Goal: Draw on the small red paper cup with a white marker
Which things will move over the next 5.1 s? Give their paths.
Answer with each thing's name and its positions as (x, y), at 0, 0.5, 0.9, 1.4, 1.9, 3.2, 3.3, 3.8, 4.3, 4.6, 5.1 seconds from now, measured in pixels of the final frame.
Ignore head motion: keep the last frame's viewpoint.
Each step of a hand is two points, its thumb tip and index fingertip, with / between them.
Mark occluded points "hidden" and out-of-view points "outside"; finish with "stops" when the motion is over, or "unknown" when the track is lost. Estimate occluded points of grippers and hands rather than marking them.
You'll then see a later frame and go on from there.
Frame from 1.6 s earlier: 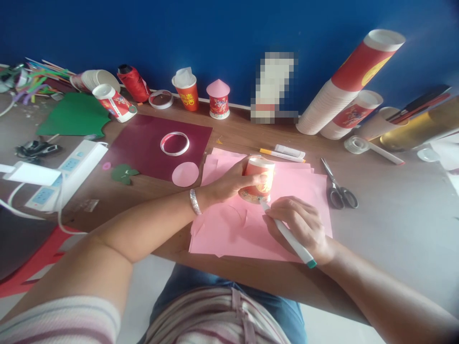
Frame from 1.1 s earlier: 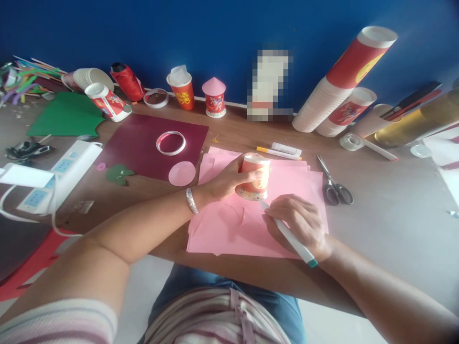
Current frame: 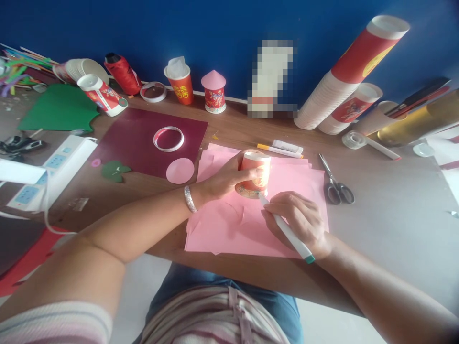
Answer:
white marker with green end: (288, 231) (289, 231) (291, 230) (290, 233) (288, 233) (287, 234) (286, 234) (287, 240) (286, 244) (283, 244) (279, 246)
left hand: (274, 172)/(253, 176) (273, 175)/(264, 176) (270, 174)/(264, 175) (272, 172)/(261, 176) (270, 172)/(266, 167) (271, 175)/(266, 170) (271, 174)/(266, 170) (271, 174)/(264, 171) (266, 171)/(263, 163) (264, 170)/(265, 160) (267, 174)/(263, 158)
right hand: (267, 208)/(266, 212) (267, 208)/(266, 214) (268, 207)/(268, 214) (267, 209)/(267, 215) (267, 209)/(266, 215) (267, 210)/(264, 216) (267, 210)/(264, 216) (265, 215)/(263, 223) (263, 220)/(263, 228) (262, 220)/(262, 229) (258, 224)/(257, 232)

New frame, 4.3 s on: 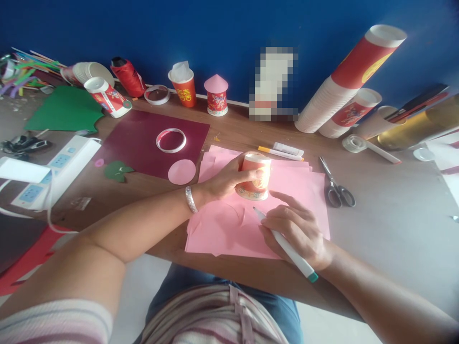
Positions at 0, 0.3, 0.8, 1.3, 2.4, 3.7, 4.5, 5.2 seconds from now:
white marker with green end: (287, 247) (283, 246) (279, 248) (293, 235) (287, 231) stops
right hand: (264, 222)/(263, 230) (262, 222)/(262, 231) (259, 226)/(258, 234) (271, 211)/(270, 215) (269, 210)/(267, 213) (268, 211)/(268, 217) (269, 211)/(268, 214) (269, 210)/(268, 213)

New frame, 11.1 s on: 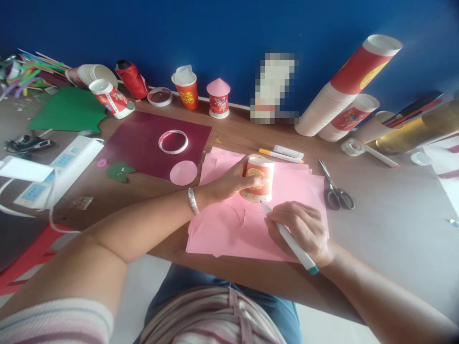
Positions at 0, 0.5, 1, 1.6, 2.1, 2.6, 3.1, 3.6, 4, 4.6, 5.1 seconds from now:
right hand: (271, 215)/(268, 220) (269, 212)/(269, 217) (268, 214)/(267, 219) (270, 213)/(269, 219) (267, 220)/(266, 229) (265, 221)/(264, 229) (263, 223)/(262, 231) (266, 223)/(264, 229) (271, 213)/(268, 216) (268, 211)/(267, 214) (267, 213)/(265, 215)

